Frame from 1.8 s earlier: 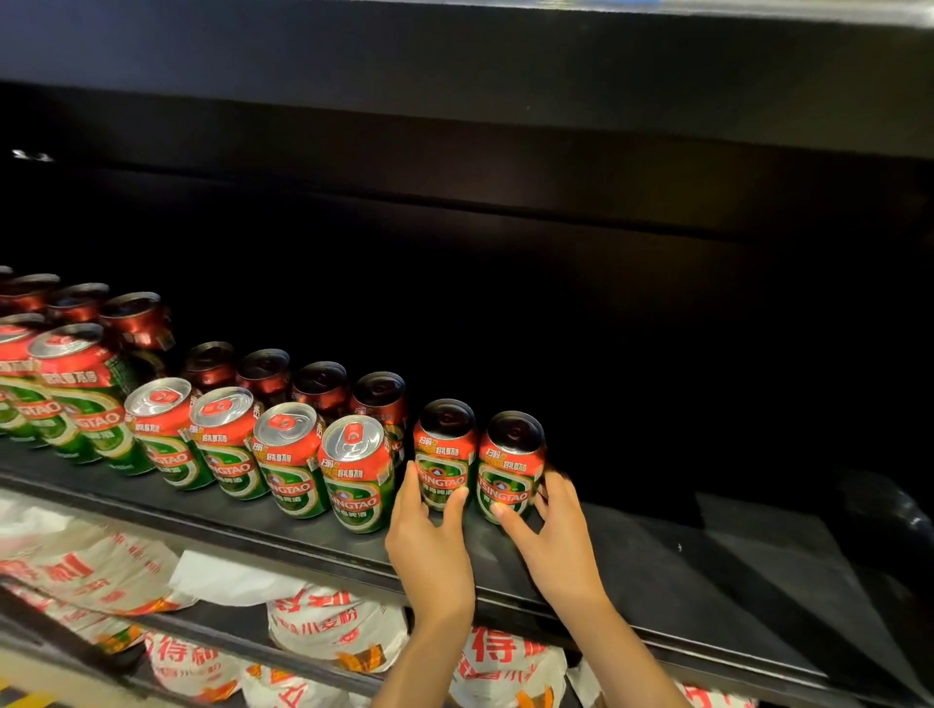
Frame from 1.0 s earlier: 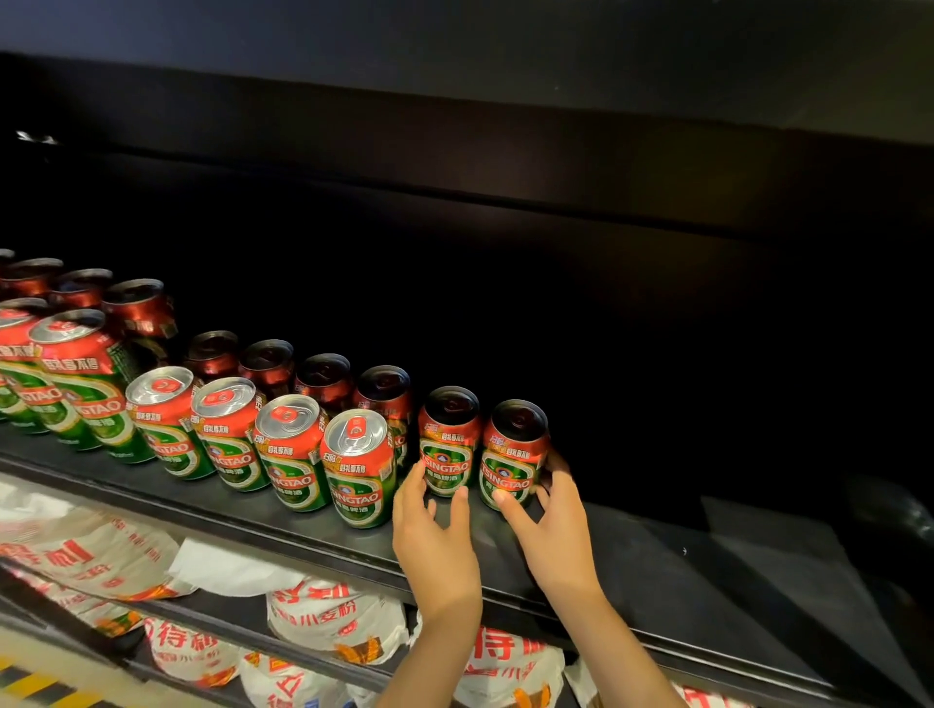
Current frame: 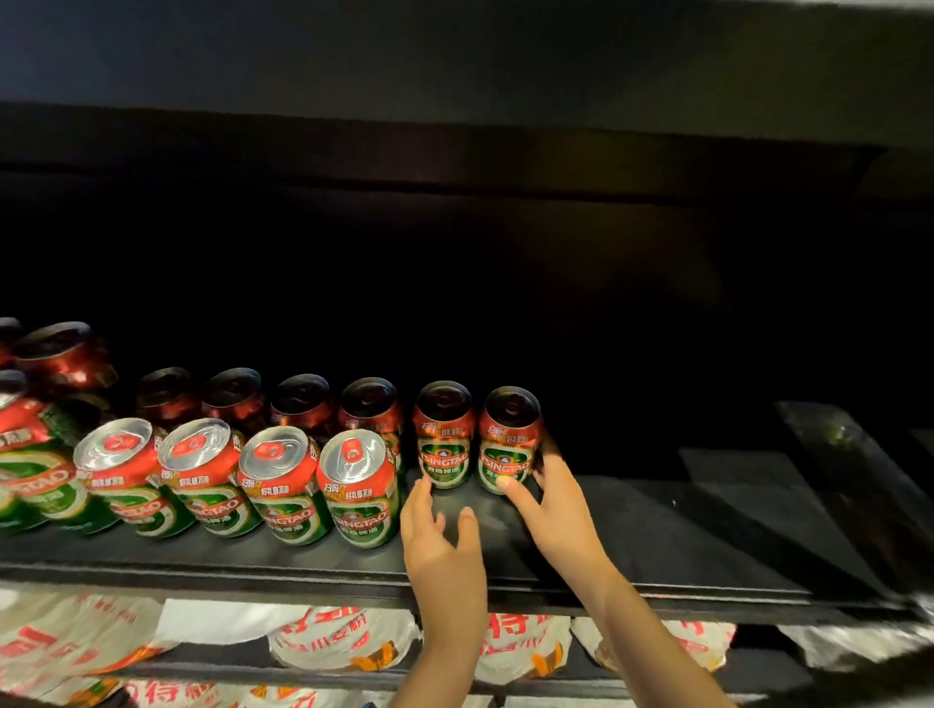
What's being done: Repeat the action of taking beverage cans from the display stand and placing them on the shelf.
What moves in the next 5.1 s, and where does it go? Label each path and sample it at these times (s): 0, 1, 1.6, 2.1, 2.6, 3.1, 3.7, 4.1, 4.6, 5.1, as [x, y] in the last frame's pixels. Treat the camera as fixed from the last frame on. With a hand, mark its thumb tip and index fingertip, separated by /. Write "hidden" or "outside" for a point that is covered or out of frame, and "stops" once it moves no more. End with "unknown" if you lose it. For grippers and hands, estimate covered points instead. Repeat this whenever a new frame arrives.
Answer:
left hand: [463, 506]/[426, 469] outside unknown

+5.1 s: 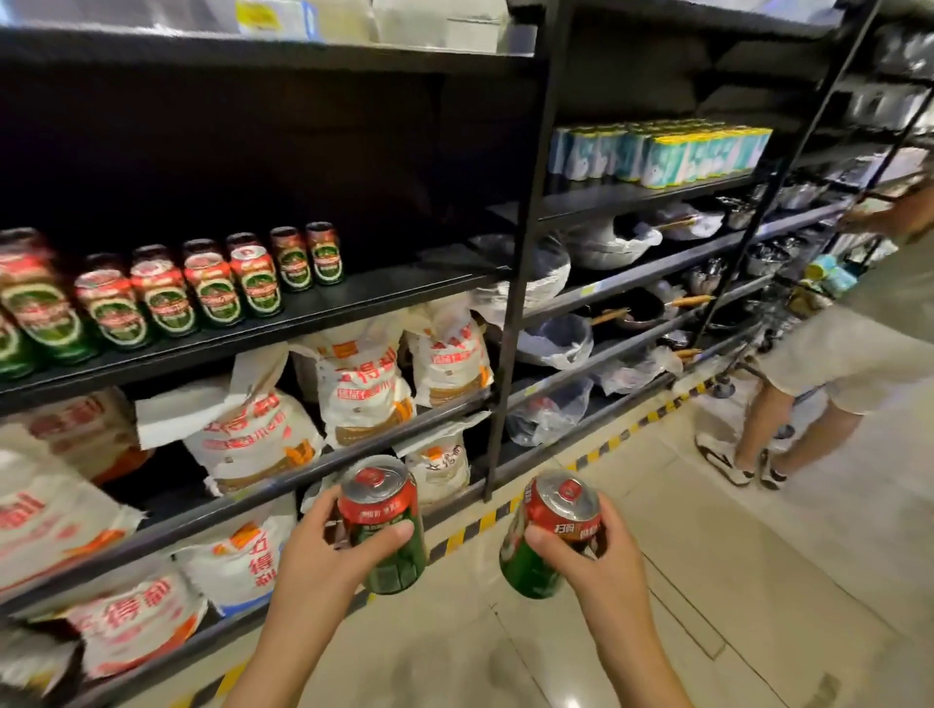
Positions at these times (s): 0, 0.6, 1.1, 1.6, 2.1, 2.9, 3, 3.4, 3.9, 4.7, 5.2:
red and green Tsingtao beer can: [382, 523] [349, 330] [304, 292] [312, 265] [316, 252] [313, 273] [314, 273] [316, 273] [314, 267] stops
red and green Tsingtao beer can: [550, 533] [446, 322] [387, 278] [355, 255] [352, 250] [351, 258] stops
left hand: [411, 520]/[371, 475] [372, 331]/[341, 311] [324, 289]/[295, 280] [333, 268]/[307, 252] [337, 259]/[313, 241] [332, 292]/[296, 273] [332, 290]/[298, 273] [335, 287]/[299, 273] [337, 277]/[302, 271] [333, 279]/[297, 266] [332, 280]/[300, 263]
right hand: [513, 539]/[554, 485] [429, 326]/[442, 299] [372, 283]/[385, 261] [341, 264]/[351, 241] [339, 262]/[345, 239] [341, 286]/[352, 252] stops

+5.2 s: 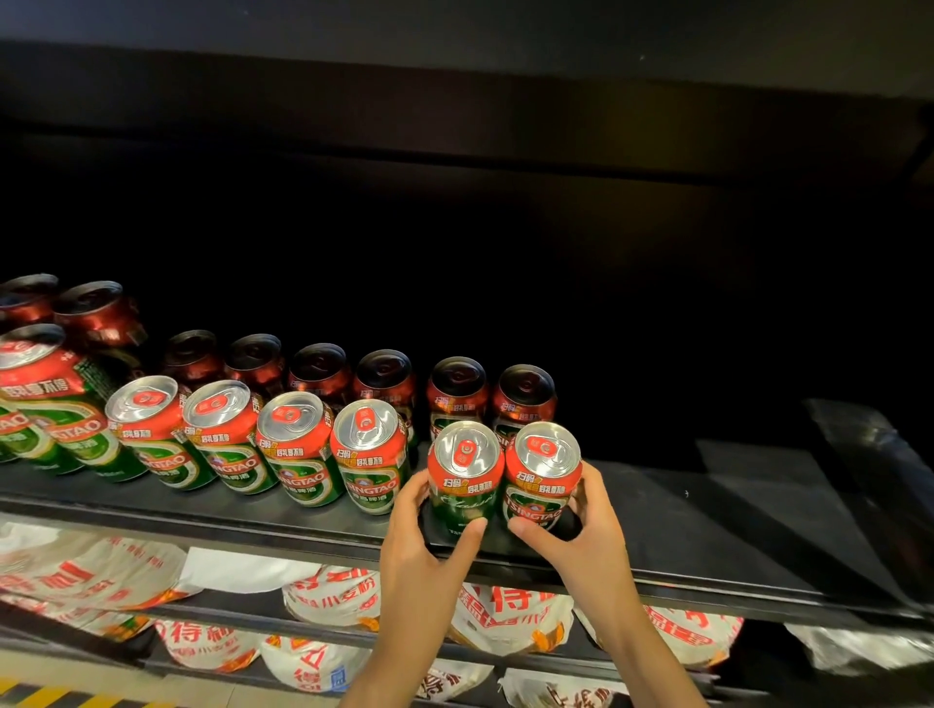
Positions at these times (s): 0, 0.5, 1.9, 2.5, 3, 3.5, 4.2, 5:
red and green Tsingtao beer can: [466, 476] [464, 479] [457, 470] [452, 465] [450, 467] [439, 482] stops
red and green Tsingtao beer can: [540, 477] [540, 477] [532, 474] [526, 472] [525, 474] [513, 496] stops
left hand: [485, 521]/[441, 467] [489, 520]/[437, 465] [478, 514]/[425, 468] [474, 504]/[421, 469] [470, 505]/[421, 468] [430, 668]/[432, 587] unknown
right hand: [507, 525]/[552, 457] [510, 520]/[549, 460] [513, 527]/[541, 465] [505, 520]/[539, 461] [503, 518]/[539, 456] outside unknown

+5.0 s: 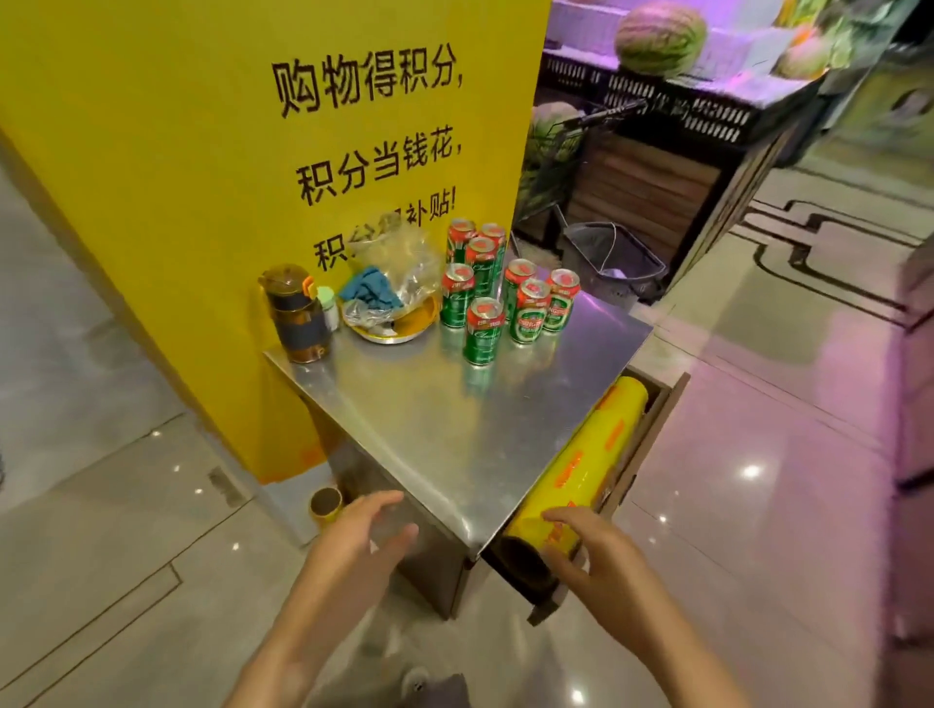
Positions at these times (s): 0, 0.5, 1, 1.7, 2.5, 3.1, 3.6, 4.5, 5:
red and green Tsingtao beer can: [530, 311] [530, 311] [530, 311] [534, 307] [445, 440] hidden hidden hidden hidden
red and green Tsingtao beer can: [559, 301] [559, 301] [559, 301] [563, 297] [511, 373] hidden hidden hidden hidden
left hand: [416, 518]/[408, 484] [473, 378]/[468, 362] [564, 314]/[536, 303] [562, 306]/[537, 287] [496, 414]/[417, 407] unknown
right hand: [536, 546]/[533, 512] [578, 385]/[577, 367] [571, 316]/[576, 288] [563, 310]/[559, 285] [538, 392]/[488, 361] unknown

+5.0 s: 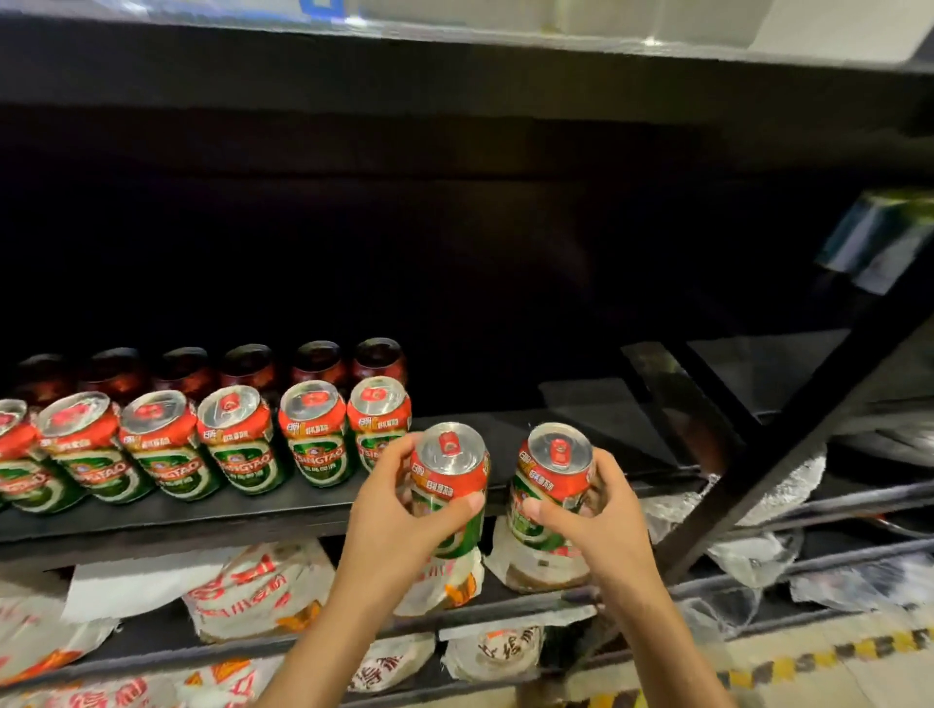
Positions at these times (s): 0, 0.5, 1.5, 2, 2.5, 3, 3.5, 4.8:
red and green Tsingtao beer can: [448, 488] [478, 393] [457, 378] [455, 383] [455, 383] [453, 386] [449, 386] [440, 385]
red and green Tsingtao beer can: [549, 485] [539, 386] [509, 374] [508, 377] [507, 380] [508, 378] [503, 380] [492, 378]
left hand: [479, 502]/[445, 438] [506, 399]/[471, 369] [483, 385]/[433, 358] [474, 405]/[448, 393] [475, 407]/[445, 392] [472, 412]/[441, 399] [466, 412]/[424, 400] [462, 422]/[409, 396]
right hand: [521, 514]/[550, 455] [519, 411]/[540, 374] [492, 410]/[508, 366] [491, 419]/[511, 379] [493, 420]/[515, 383] [496, 419]/[514, 381] [492, 423]/[508, 386] [484, 419]/[498, 381]

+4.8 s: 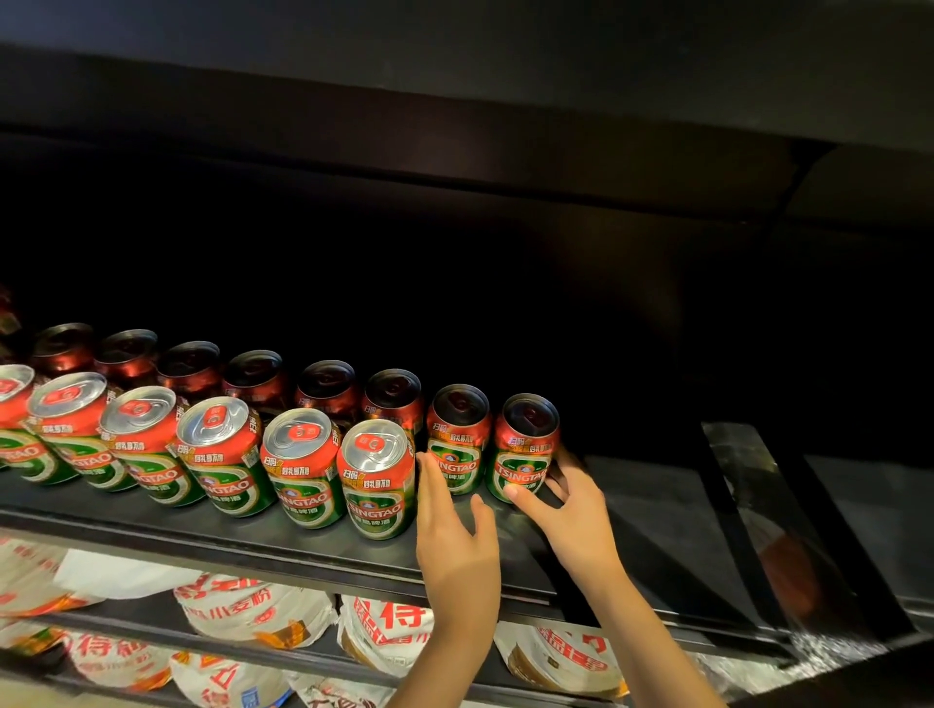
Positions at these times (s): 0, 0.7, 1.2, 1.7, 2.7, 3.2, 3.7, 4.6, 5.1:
left hand: [476, 492]/[419, 447] [480, 626]/[489, 572] unknown
right hand: [505, 491]/[535, 445] [566, 688]/[601, 631] unknown

